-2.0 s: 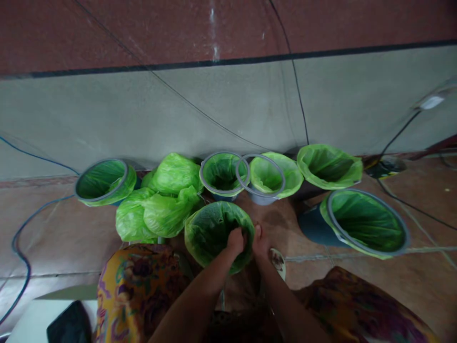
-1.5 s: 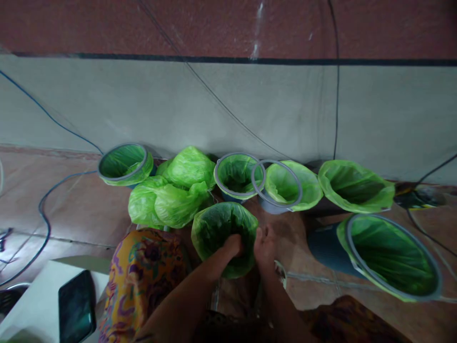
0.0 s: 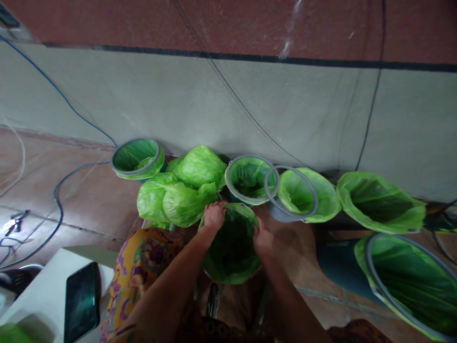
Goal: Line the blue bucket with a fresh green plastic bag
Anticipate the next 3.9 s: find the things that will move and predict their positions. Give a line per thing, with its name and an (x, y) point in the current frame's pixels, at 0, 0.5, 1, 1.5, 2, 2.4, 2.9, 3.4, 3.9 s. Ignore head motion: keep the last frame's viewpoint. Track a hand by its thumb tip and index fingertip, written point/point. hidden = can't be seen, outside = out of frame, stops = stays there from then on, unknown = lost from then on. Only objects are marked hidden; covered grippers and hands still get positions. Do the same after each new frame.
gray plastic rim ring: (291, 191) (291, 191) (291, 191) (291, 191) (291, 191) (289, 190) (256, 199) (238, 243) (232, 244)
left hand: (225, 209)/(226, 204) (225, 206)/(220, 199) (220, 209)/(220, 208) (223, 219)/(221, 201) (224, 215)/(226, 206) (215, 215)/(210, 203) (199, 191)/(208, 197) (210, 227)/(208, 231) (204, 229)/(203, 231)
right hand: (256, 226)/(256, 217) (257, 215)/(258, 209) (247, 214)/(245, 209) (261, 229)/(265, 222) (245, 216)/(243, 209) (285, 208)/(275, 212) (276, 238)/(275, 242) (272, 257)/(272, 251) (264, 255)/(264, 254)

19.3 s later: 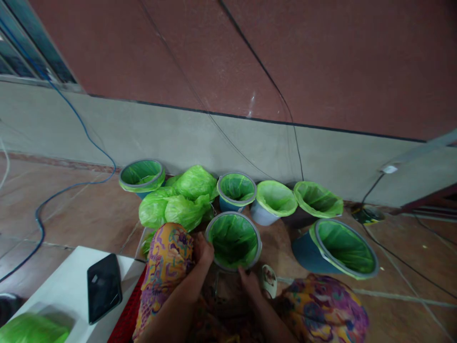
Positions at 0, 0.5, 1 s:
left hand: (208, 242)/(198, 234) (215, 255)/(208, 246) (206, 247)/(204, 244)

